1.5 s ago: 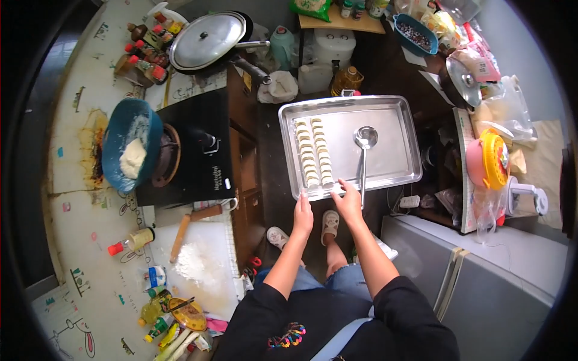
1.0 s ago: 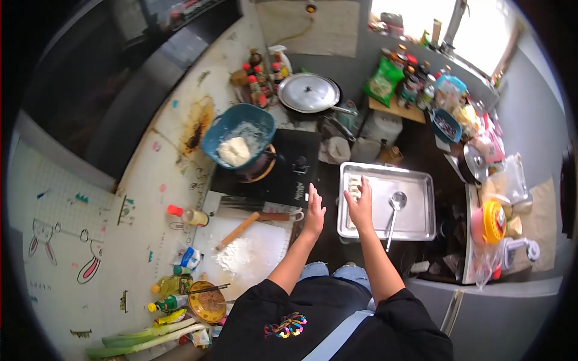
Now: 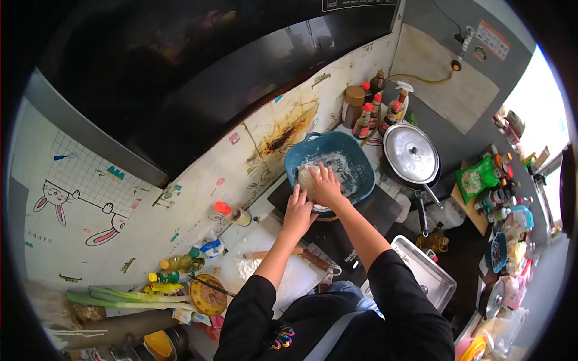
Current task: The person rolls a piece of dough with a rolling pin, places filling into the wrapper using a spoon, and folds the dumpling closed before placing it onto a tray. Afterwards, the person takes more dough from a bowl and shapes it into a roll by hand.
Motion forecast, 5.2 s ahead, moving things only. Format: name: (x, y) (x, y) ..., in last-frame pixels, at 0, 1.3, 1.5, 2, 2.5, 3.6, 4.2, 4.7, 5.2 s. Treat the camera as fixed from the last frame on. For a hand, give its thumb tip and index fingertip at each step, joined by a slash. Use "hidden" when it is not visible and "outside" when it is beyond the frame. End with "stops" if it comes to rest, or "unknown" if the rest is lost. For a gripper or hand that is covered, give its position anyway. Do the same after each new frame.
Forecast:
large lump of white dough: (309, 179) (322, 175) (304, 198) (258, 270) (271, 281) stops
wooden rolling pin: (262, 255) (262, 255) (262, 255) (262, 255) (262, 255) (274, 253) (249, 243) (245, 247) (245, 247)
cleaver with a wooden handle: (305, 254) (305, 254) (305, 254) (305, 254) (305, 254) (293, 241) (296, 246) (305, 278) (284, 292)
left hand: (314, 216)/(313, 202) (306, 214)/(303, 199) (281, 221)/(284, 211) (257, 271)/(256, 260) (275, 288)/(269, 277) (273, 256)/(273, 246) (250, 246)/(247, 239) (255, 256)/(249, 245) (279, 288)/(267, 277)
right hand: (312, 196)/(311, 167) (338, 169)/(324, 167) (316, 201)/(303, 188) (262, 275)/(269, 248) (273, 269)/(274, 267) (312, 261)/(312, 250) (311, 268)/(314, 257) (312, 297)/(318, 290) (307, 321)/(312, 317)

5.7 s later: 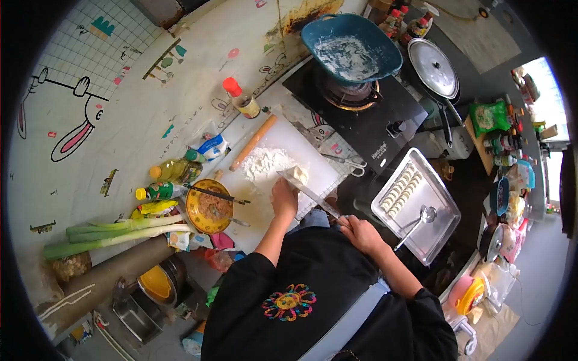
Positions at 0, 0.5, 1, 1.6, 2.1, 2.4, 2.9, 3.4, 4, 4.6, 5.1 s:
large lump of white dough: (291, 181) (291, 183) (293, 188) (293, 192) (293, 191) (290, 191) (303, 119) (356, 46) (352, 65) stops
cleaver with a wooden handle: (312, 195) (310, 191) (312, 189) (313, 156) (312, 148) stops
left hand: (295, 190)/(286, 179) (296, 192)/(285, 178) (293, 200)/(287, 184) (294, 200)/(287, 181) (292, 203)/(285, 182) (290, 201)/(281, 185) (303, 125)/(295, 116) (355, 76)/(350, 59) (362, 96)/(365, 86) (285, 174)/(285, 167) (287, 193)/(283, 187)
right hand: (342, 228)/(349, 226) (334, 221)/(341, 217) (334, 213)/(340, 212) (334, 192)/(341, 187) (329, 179)/(335, 168) (327, 178)/(328, 163) (311, 135)/(316, 113) (354, 54)/(361, 46) (358, 69)/(363, 62) (309, 153)/(302, 145) (295, 181)/(297, 169)

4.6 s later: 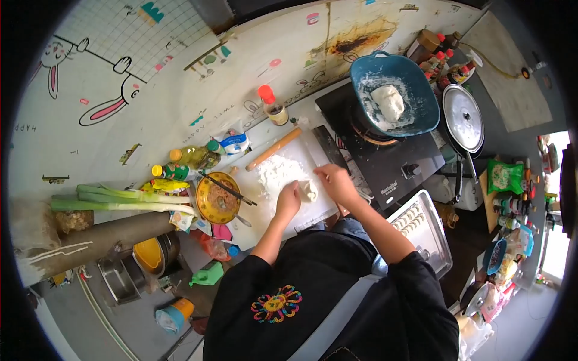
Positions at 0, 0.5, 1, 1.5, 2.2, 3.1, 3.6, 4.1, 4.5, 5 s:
smaller piece of white dough: (308, 190) (304, 192) (298, 199) (293, 193) (296, 194) (296, 195) (297, 203) (300, 201) (298, 204) (293, 202)
left hand: (296, 188)/(298, 182) (293, 205)/(291, 197) (291, 202)/(288, 191) (291, 201)/(284, 194) (298, 220)/(286, 201) (289, 199)/(284, 190) (291, 205)/(285, 197) (292, 202)/(287, 190) (288, 202)/(283, 198) (289, 205)/(285, 198)
right hand: (323, 176)/(319, 168) (304, 195)/(309, 184) (294, 188)/(299, 192) (291, 179)/(293, 183) (292, 185)/(293, 180) (287, 189)/(290, 187) (289, 198)/(294, 197) (294, 191)/(300, 190) (293, 195)/(299, 196) (289, 192)/(290, 193)

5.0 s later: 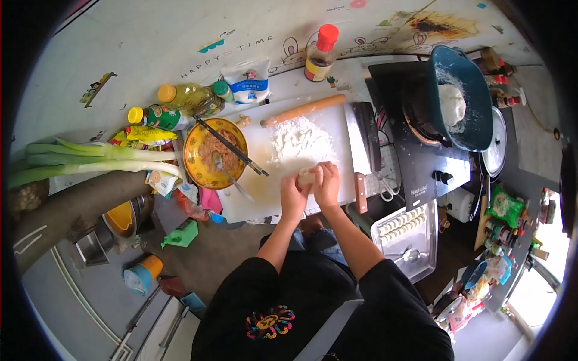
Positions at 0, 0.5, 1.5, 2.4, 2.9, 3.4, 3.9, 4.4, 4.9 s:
smaller piece of white dough: (307, 178) (307, 175) (309, 177) (301, 179) (287, 190) (287, 188) (302, 181) (305, 175) (307, 179)
left hand: (307, 183)/(303, 174) (306, 184)/(300, 174) (307, 184)/(302, 172) (302, 182)/(295, 171) (287, 194)/(282, 181) (286, 191)/(282, 187) (300, 187)/(294, 175) (302, 184)/(296, 175) (306, 186)/(302, 177)
right hand: (313, 168)/(312, 169) (311, 160)/(311, 167) (310, 157)/(316, 159) (311, 163)/(313, 167) (287, 177)/(293, 176) (291, 178)/(294, 181) (310, 168)/(307, 171) (308, 157)/(311, 160) (307, 162)/(313, 161)

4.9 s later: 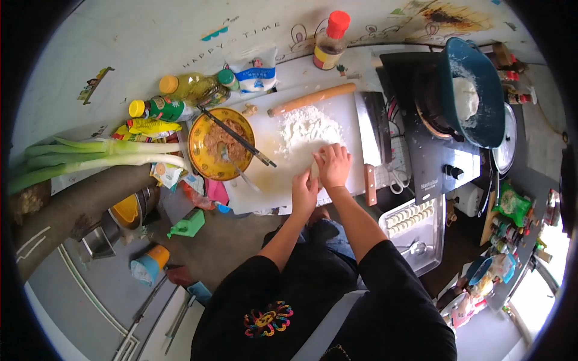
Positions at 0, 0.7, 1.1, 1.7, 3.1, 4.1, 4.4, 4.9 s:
left hand: (314, 177)/(310, 168) (315, 172)/(307, 163) (310, 176)/(304, 161) (314, 175)/(309, 159) (318, 172)/(309, 161) (316, 178)/(308, 163) (314, 170)/(313, 158) (317, 168)/(309, 154)
right hand: (316, 153)/(323, 152) (324, 152)/(324, 153) (312, 153)/(316, 148) (315, 152)/(321, 148) (328, 154)/(325, 157) (319, 151)/(324, 147) (326, 156)/(324, 161) (329, 152)/(326, 155)

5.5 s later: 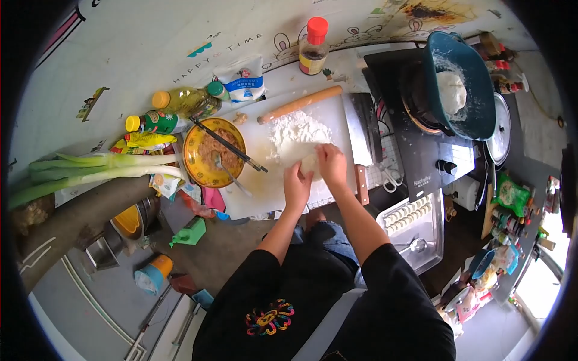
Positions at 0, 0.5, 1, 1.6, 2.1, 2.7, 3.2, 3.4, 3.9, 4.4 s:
smaller piece of white dough: (310, 163) (307, 168) (309, 170) (309, 171) (323, 185) (364, 278) (335, 304) (338, 307) (342, 333) outside
left hand: (308, 173)/(301, 163) (307, 179)/(299, 165) (308, 181)/(300, 168) (305, 180)/(303, 170) (312, 178)/(318, 163) (366, 284)/(370, 239) (335, 293)/(354, 255) (329, 315)/(360, 281) outside/(365, 275) outside/(402, 321)
right hand: (320, 145)/(322, 148) (310, 148)/(312, 146) (310, 153)/(318, 156) (312, 156)/(316, 155) (339, 186)/(333, 170) (382, 297)/(369, 249) (382, 316)/(369, 264) (404, 303)/(403, 224) (378, 330)/(397, 283) outside

